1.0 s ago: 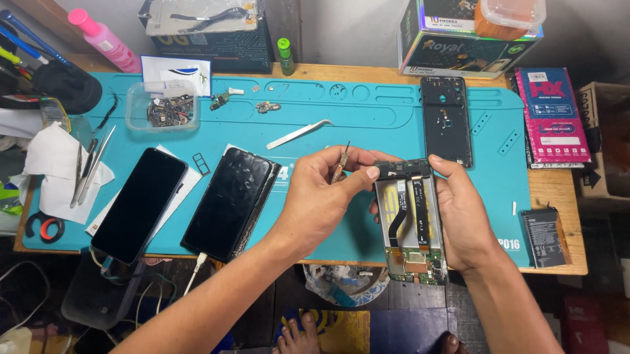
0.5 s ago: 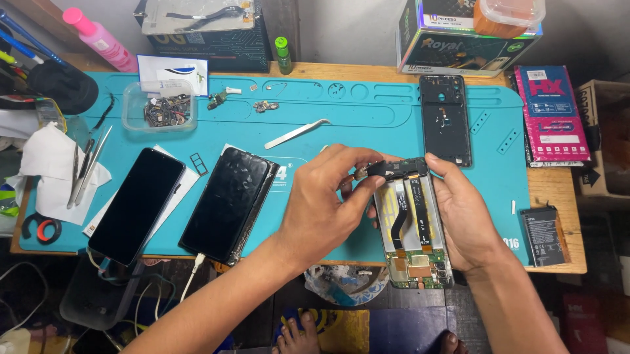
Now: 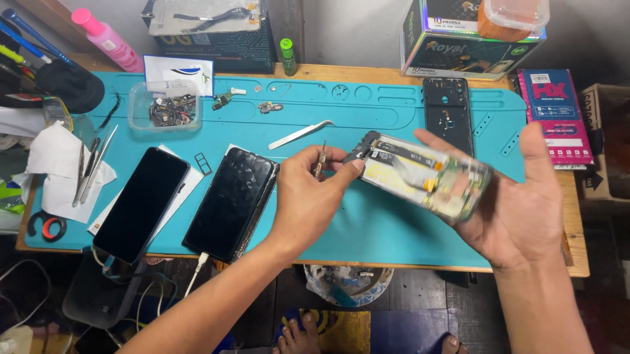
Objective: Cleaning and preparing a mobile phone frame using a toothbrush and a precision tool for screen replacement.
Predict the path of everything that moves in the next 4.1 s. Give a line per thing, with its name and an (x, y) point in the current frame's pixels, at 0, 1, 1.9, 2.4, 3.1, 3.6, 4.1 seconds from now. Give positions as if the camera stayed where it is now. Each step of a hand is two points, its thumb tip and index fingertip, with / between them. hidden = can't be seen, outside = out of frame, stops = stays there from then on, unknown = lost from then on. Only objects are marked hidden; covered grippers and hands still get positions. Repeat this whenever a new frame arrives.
opened phone frame with exposed circuit board: (418, 176) (451, 143) (463, 144) (452, 150) (448, 153) stops
metal precision screwdriver: (319, 173) (343, 224) (347, 222) (350, 221) (350, 221) (341, 195) (307, 205)
left hand: (359, 163)/(348, 163) (387, 188)/(378, 195) (362, 219)/(375, 221) (335, 176)/(338, 165) (343, 213)/(345, 200) (343, 197)/(356, 191) (335, 207)/(345, 195)
right hand: (536, 122)/(420, 139) (397, 192)/(429, 129) (412, 187)/(446, 127) (403, 191)/(439, 133) (393, 199)/(437, 142) stops

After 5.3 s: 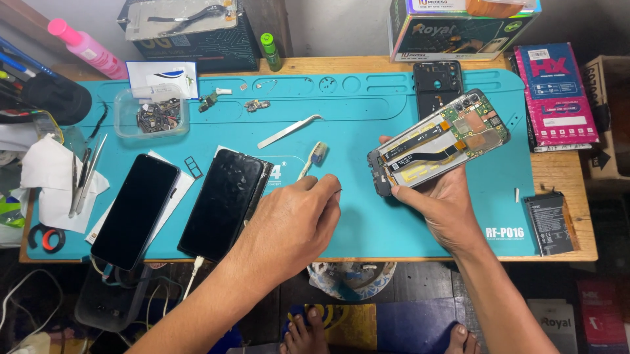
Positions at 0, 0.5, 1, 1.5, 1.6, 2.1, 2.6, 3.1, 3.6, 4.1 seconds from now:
metal precision screwdriver: hidden (286, 212) (287, 212) (298, 198) (307, 186) (306, 181) (327, 169) stops
left hand: (330, 201)/(336, 195) (331, 205)/(338, 198) (340, 214)/(340, 195) (322, 196)/(329, 175) (315, 190)/(329, 155) (314, 191)/(327, 152) (313, 181)/(345, 158) (349, 161)/(342, 173) (348, 165)/(343, 171) (325, 180)/(335, 186)
right hand: (386, 192)/(425, 133) (385, 192)/(424, 135) (386, 192)/(424, 133) (386, 194)/(424, 135) (385, 194)/(424, 134) (382, 194)/(415, 136) (386, 184)/(403, 141) (383, 186)/(401, 140) (383, 185)/(396, 143) (378, 185)/(387, 151)

